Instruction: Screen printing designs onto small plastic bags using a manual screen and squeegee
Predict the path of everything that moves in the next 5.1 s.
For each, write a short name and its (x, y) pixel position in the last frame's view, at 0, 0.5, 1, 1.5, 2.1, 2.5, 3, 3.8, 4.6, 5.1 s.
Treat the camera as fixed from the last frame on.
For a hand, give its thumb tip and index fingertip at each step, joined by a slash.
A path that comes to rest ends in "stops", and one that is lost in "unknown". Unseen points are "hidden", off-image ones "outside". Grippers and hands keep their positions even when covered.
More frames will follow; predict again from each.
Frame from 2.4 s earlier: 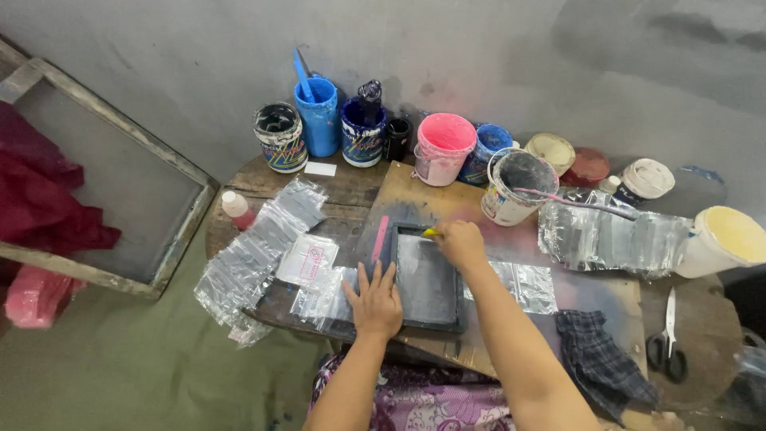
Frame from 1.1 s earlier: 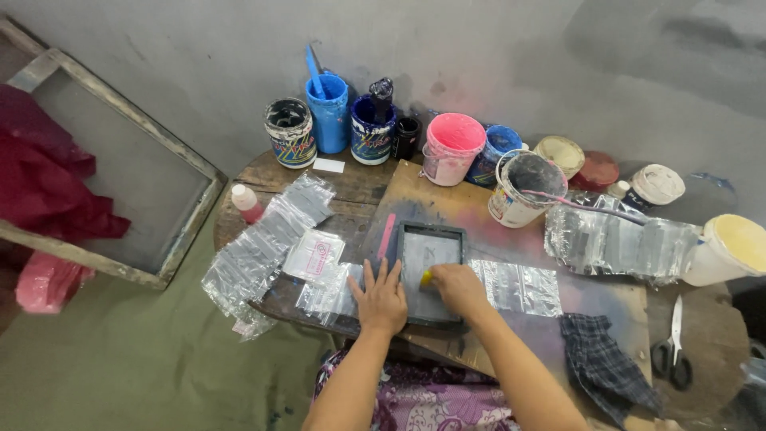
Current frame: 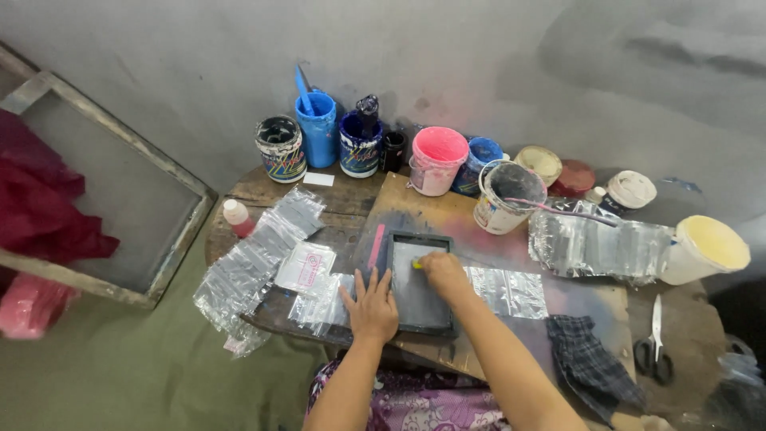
small yellow squeegee: (418, 263) (418, 303) (435, 249) (430, 252) (429, 316) (422, 264) (413, 240) (423, 258) (418, 286) (420, 302)
right hand: (425, 262)/(423, 267) (426, 303)/(422, 308) (440, 255)/(436, 252) (442, 249)/(438, 256) (440, 316)/(437, 322) (431, 267)/(429, 265) (419, 242)/(416, 240) (433, 263)/(432, 265) (428, 284)/(422, 290) (429, 303)/(426, 307)

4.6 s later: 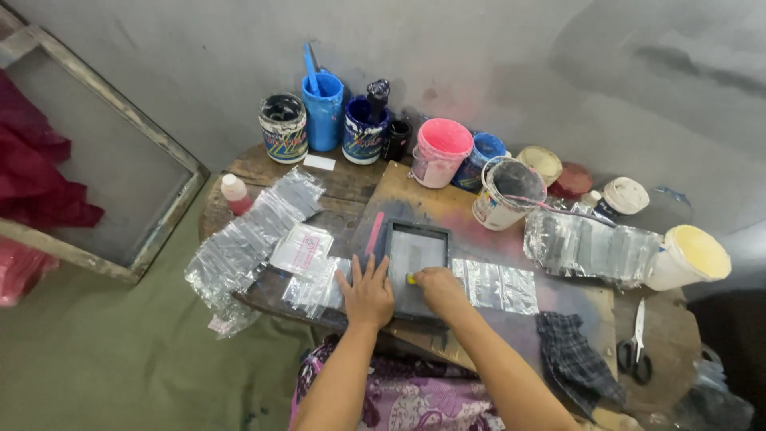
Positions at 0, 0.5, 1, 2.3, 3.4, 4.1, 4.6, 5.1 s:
small yellow squeegee: (413, 279) (414, 294) (428, 244) (411, 280) (411, 269) (418, 315) stops
right hand: (423, 277)/(416, 283) (423, 296)/(419, 300) (436, 246)/(433, 246) (422, 285)/(415, 284) (420, 272)/(414, 272) (442, 312)/(440, 299) (458, 312)/(460, 294) (457, 308)/(458, 293)

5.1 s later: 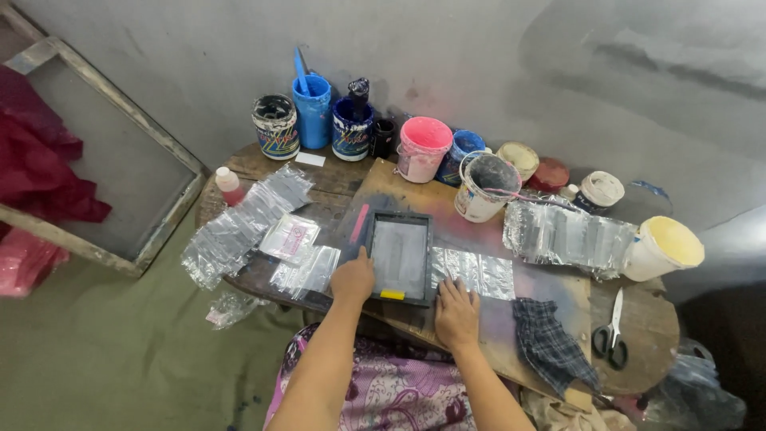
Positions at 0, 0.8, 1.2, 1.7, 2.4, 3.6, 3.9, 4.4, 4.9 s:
small yellow squeegee: (393, 295) (385, 290) (349, 267) (388, 240) (393, 224) stops
small black printing screen: (399, 257) (394, 252) (347, 230) (363, 218) (376, 197) stops
left hand: (369, 262)/(361, 252) (362, 258)/(355, 249) (318, 242)/(307, 232) (345, 238)/(325, 224) (358, 219)/(344, 210) (383, 270)/(380, 260) (388, 271)/(387, 262) (385, 267)/(388, 254) (386, 270)/(388, 269)
right hand: (437, 296)/(439, 283) (437, 295)/(439, 282) (438, 294)/(440, 281) (435, 296)/(441, 282) (436, 293)/(445, 275) (509, 300)/(515, 299) stops

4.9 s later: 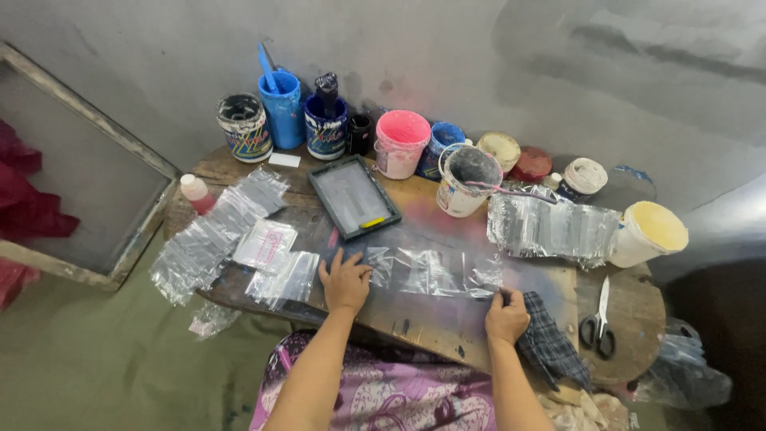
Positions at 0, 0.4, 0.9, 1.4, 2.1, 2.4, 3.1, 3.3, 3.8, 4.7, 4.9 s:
strip of clear plastic bags: (432, 272) (435, 277) (434, 276) (429, 281) (249, 243) (224, 229) (225, 220) (225, 219) (223, 229) stops
dark plaid cloth: (553, 342) (553, 342) (553, 342) (553, 342) (553, 342) hidden hidden hidden hidden (542, 338) (514, 325)
left hand: (369, 271)/(371, 270) (364, 272)/(362, 265) (367, 265)/(362, 263) (363, 272)/(363, 278) (179, 280)/(171, 273) (154, 279)/(144, 274) (178, 266)/(170, 262) (184, 265)/(178, 262) (179, 267)/(168, 267) (360, 285)/(359, 275) (382, 285)/(377, 271)
right hand: (498, 293)/(502, 292) (499, 305)/(505, 302) (497, 306)/(498, 302) (495, 309)/(493, 301) (329, 215)/(324, 212) (293, 192)/(286, 187) (294, 180)/(287, 178) (295, 177)/(289, 175) (300, 189)/(292, 178) (510, 329)/(516, 311) (481, 320)/(474, 303)

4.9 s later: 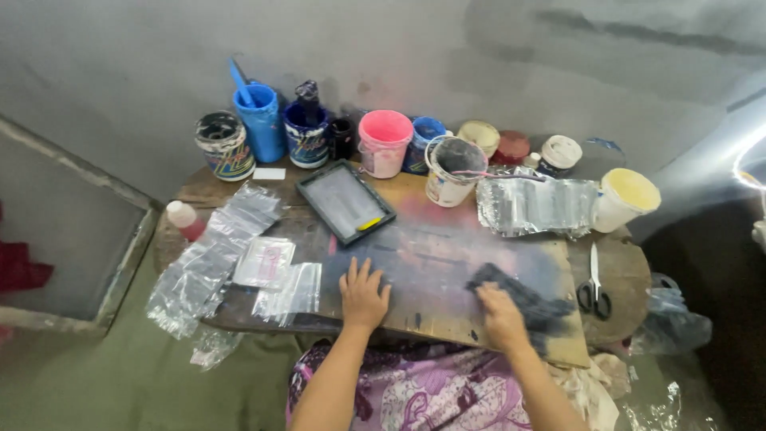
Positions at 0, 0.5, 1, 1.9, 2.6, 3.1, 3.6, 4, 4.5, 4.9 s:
dark plaid cloth: (523, 303) (497, 271) (473, 302) (442, 223) (445, 254) (430, 250) (431, 224) (419, 244) (513, 268) (515, 266)
left hand: (388, 286)/(381, 273) (393, 286)/(378, 263) (390, 281)/(377, 255) (382, 286)/(371, 255) stops
right hand: (487, 304)/(479, 289) (468, 269)/(455, 259) (445, 320)/(426, 306) (412, 233)/(398, 223) (417, 269)/(400, 257) (398, 263)/(386, 249) (398, 230)/(387, 217) (390, 263)/(375, 252) (462, 268)/(466, 250) (474, 265)/(470, 253)

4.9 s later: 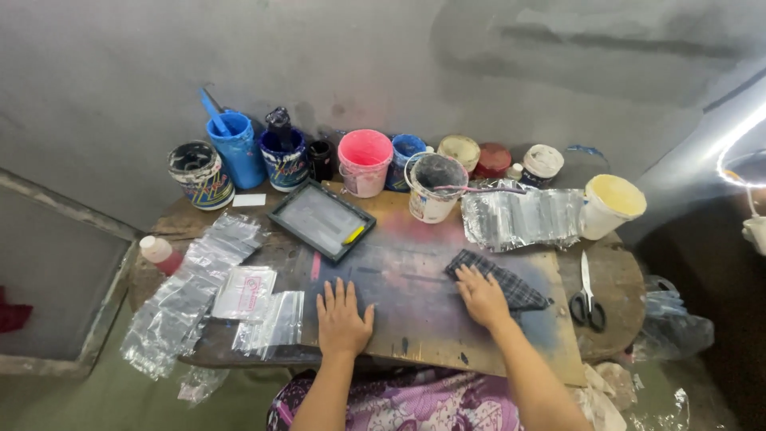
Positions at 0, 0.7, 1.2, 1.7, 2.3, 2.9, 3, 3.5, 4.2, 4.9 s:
dark plaid cloth: (499, 284) (478, 314) (477, 301) (476, 304) (458, 278) (419, 265) (417, 264) (433, 267) (394, 262) (408, 301)
left hand: (371, 305)/(349, 282) (372, 305)/(350, 281) (378, 313)/(352, 288) (377, 311)/(354, 288) (388, 327)/(355, 290) (389, 339)/(351, 291) (389, 338)/(350, 291) (388, 335)/(349, 288) (392, 337)/(346, 285) (372, 329)/(347, 288)
right hand: (459, 283)/(456, 270) (435, 339)/(434, 313) (435, 336)/(437, 306) (432, 331)/(435, 306) (412, 287)/(416, 269) (370, 276)/(377, 261) (367, 277)/(376, 262) (383, 279)/(390, 263) (346, 278)/(352, 256) (365, 323)/(363, 303)

